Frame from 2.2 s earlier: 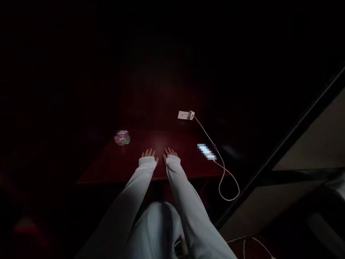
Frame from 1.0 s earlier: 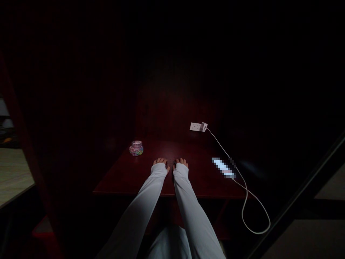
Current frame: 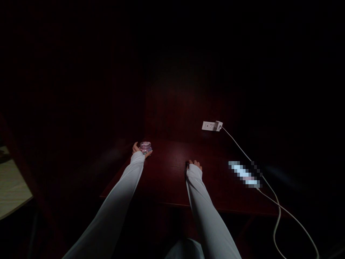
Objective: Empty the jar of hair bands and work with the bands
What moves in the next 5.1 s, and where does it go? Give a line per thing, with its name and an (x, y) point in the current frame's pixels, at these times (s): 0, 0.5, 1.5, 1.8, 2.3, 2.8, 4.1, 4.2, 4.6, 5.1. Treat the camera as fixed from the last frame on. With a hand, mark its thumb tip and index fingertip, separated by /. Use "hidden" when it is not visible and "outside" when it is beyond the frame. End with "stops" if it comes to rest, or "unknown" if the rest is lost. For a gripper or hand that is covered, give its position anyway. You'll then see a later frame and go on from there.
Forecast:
clear plastic jar: (145, 150) (157, 154) (176, 161) (177, 161) (181, 156) (190, 152) (180, 151) stops
round clear lid with pink label: (146, 144) (158, 148) (173, 155) (172, 155) (166, 152) (147, 152) (143, 153) stops
bunch of colorful hair bands: (146, 150) (158, 154) (177, 162) (177, 162) (181, 157) (190, 152) (179, 152) (179, 152) (179, 154) (179, 155)
left hand: (150, 151)/(137, 143) (160, 156)/(150, 148) (176, 157)/(174, 149) (176, 156)/(173, 149) (168, 153)/(164, 145) (148, 154)/(146, 148) unknown
right hand: (189, 165)/(188, 161) (179, 165)/(184, 156) (173, 167)/(179, 151) (171, 167)/(178, 151) (174, 160)/(187, 151) (188, 153)/(196, 151) (179, 149)/(182, 142) (179, 149)/(182, 142) (180, 149)/(183, 141) (182, 147)/(185, 140)

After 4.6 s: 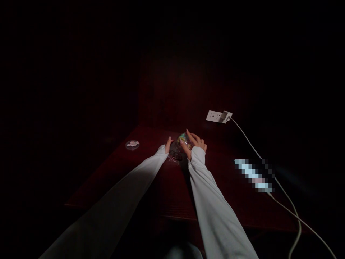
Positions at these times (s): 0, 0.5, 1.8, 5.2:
bunch of colorful hair bands: (178, 148) (177, 150) (176, 157) (176, 160)
left hand: (168, 137)/(175, 141) (169, 136)/(175, 141) (170, 138)/(175, 141) (182, 146)/(172, 135)
right hand: (179, 141)/(184, 132) (182, 140)/(187, 131) (183, 140)/(187, 132) (196, 136)/(187, 130)

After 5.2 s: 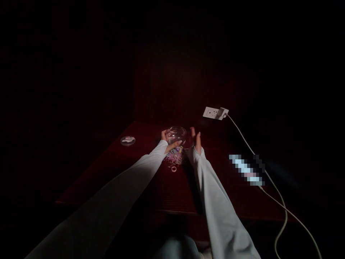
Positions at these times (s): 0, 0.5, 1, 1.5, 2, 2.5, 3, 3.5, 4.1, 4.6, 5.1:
clear plastic jar: (176, 137) (183, 136) (204, 139) (207, 138) (191, 134) (179, 140) (174, 145) (173, 145) (172, 146) (173, 145) (174, 143)
round clear lid with pink label: (128, 140) (128, 140) (129, 139) (130, 139) (161, 133) (171, 135) (172, 142) (173, 142) (172, 143) (172, 140) (173, 137)
left hand: (179, 141)/(169, 131) (171, 129)/(175, 126) (141, 135)/(139, 133) (135, 141)/(134, 135) (160, 128)/(159, 127) (171, 138)/(169, 128) (176, 148)/(178, 137) (176, 149)/(178, 139) (174, 147)/(178, 139) (173, 144)/(178, 136) (171, 142)/(172, 130)
right hand: (194, 132)/(184, 126) (178, 141)/(194, 125) (210, 134)/(210, 138) (202, 133)/(215, 135) (183, 138)/(200, 125) (170, 149)/(181, 131) (168, 154)/(182, 126) (166, 154)/(184, 125) (163, 156)/(184, 126) (165, 153)/(187, 124) (168, 150)/(189, 124)

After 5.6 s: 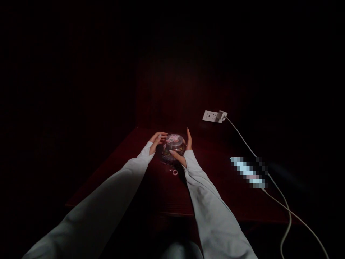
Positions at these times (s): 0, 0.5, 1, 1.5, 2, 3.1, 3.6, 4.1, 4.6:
clear plastic jar: (175, 146) (170, 149) (169, 154) (177, 145) (170, 149) (134, 140) stops
round clear lid with pink label: (174, 139) (169, 144) (170, 146) (177, 139) (168, 144) (135, 135) stops
left hand: (162, 135)/(166, 135) (167, 146)/(175, 140) (161, 144)/(168, 137) (169, 143)/(171, 138) (169, 150)/(172, 135) (142, 136)/(128, 132) (164, 145)/(163, 134) (175, 162)/(175, 147) (177, 160)/(178, 151)
right hand: (169, 152)/(188, 128) (163, 159)/(182, 130) (168, 154)/(180, 130) (168, 150)/(189, 129) unknown

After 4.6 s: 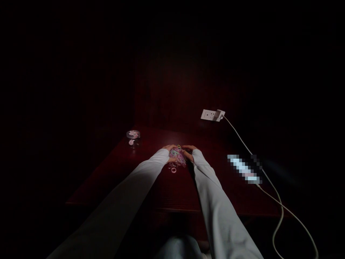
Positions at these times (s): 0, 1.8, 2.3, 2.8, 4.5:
left hand: (176, 158)/(178, 149) (176, 153)/(177, 152) (173, 153)/(170, 152) (173, 153)/(174, 152) (168, 150)/(169, 154)
right hand: (182, 150)/(181, 148) (183, 146)/(182, 150) (191, 144)/(192, 151) unknown

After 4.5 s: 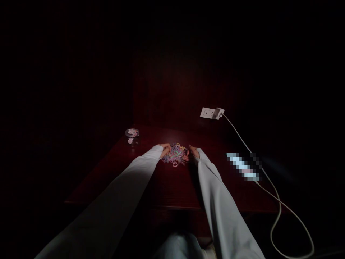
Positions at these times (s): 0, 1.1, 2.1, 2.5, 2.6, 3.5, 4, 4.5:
left hand: (168, 149)/(169, 153) (173, 155)/(175, 148) (174, 152)/(175, 145) (171, 148)/(174, 144) (171, 149)/(173, 146) (172, 151)/(174, 147) (173, 152)/(175, 148) (170, 149)/(174, 146)
right hand: (190, 142)/(186, 154) (181, 153)/(181, 149) (181, 150)/(181, 147) (186, 146)/(184, 147) (185, 147)/(183, 147) (183, 151)/(182, 148) (182, 148)/(182, 146) (183, 147)/(181, 147)

